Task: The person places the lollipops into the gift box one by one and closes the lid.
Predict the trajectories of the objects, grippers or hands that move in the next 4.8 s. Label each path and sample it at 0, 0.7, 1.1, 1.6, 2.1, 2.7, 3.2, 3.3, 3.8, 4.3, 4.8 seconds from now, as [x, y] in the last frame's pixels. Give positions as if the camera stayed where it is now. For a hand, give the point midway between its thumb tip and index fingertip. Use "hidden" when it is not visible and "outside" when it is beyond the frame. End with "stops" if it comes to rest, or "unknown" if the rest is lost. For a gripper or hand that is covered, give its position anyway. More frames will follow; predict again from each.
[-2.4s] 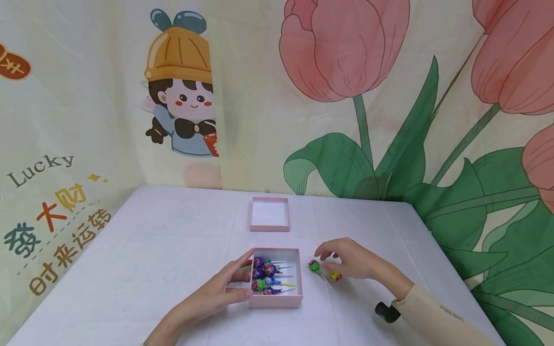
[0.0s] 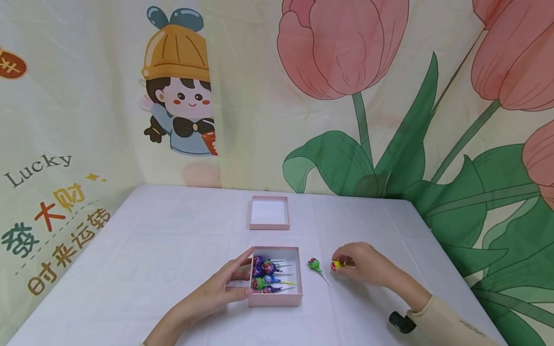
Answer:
yellow lollipop: [337, 265] [319, 260] [304, 257] [281, 261] [271, 266] [271, 273] [269, 276] stops
right hand: [319, 265] [301, 261] [287, 258] [265, 260] [255, 268] [254, 274] [253, 277] stops

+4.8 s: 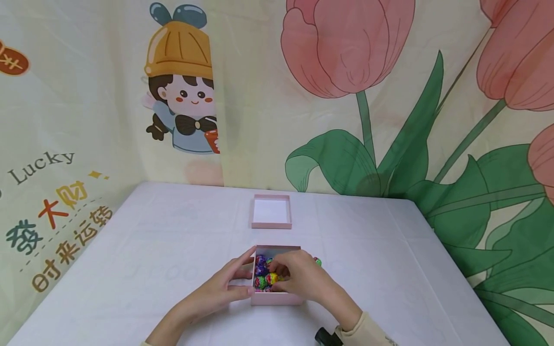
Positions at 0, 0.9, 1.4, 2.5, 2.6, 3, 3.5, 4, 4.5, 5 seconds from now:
green lollipop: [318, 262] [318, 262] [318, 262] [317, 262] [317, 262] [317, 261] [309, 252] [298, 253] [284, 260] [273, 271]
right hand: [257, 278] [289, 249] [297, 254] [298, 262] [298, 263] [299, 261] [290, 254] [280, 254] [267, 261] [256, 271]

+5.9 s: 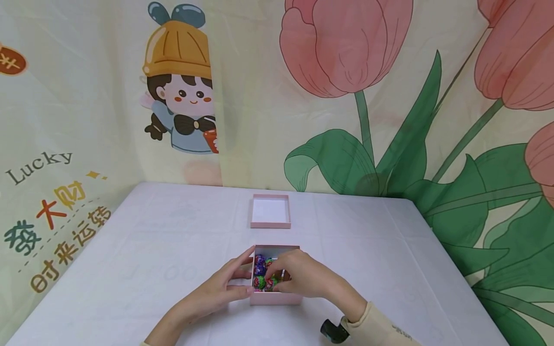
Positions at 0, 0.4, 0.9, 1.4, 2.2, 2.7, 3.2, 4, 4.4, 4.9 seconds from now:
left hand: [241, 264] [241, 263] [242, 264] [242, 264] [234, 219] [239, 208] stops
right hand: [257, 283] [257, 285] [258, 284] [265, 265] [283, 211] [282, 208] [277, 209] stops

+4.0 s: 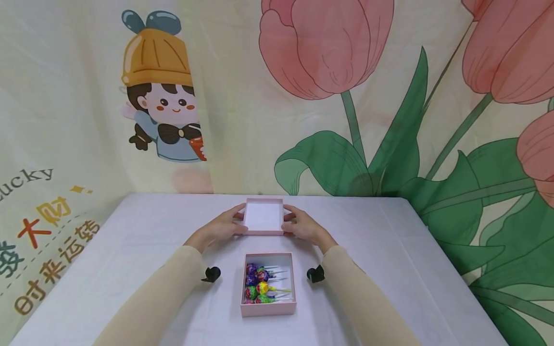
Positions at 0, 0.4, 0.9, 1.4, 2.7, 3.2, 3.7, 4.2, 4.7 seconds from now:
pink gift box lid: [263, 217] [263, 216] [265, 215] [272, 215] [273, 231] stops
left hand: [235, 215] [234, 215] [233, 213] [238, 212] [236, 226] [234, 224] [235, 219] stops
right hand: [268, 214] [268, 214] [268, 211] [278, 209] [282, 225] [282, 222] [284, 219] stops

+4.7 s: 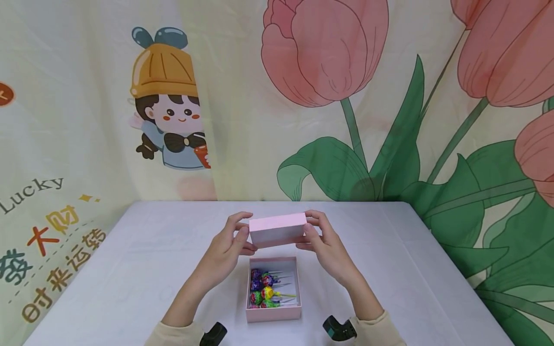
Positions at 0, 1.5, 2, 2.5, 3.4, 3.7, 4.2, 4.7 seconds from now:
pink gift box lid: [278, 230] [276, 227] [275, 224] [275, 228] [275, 234] [275, 235] [275, 242] [274, 255]
left hand: [239, 220] [240, 228] [239, 226] [238, 228] [240, 234] [240, 236] [239, 243] [237, 256]
right hand: [287, 219] [287, 225] [285, 228] [285, 229] [283, 234] [284, 235] [283, 243] [283, 255]

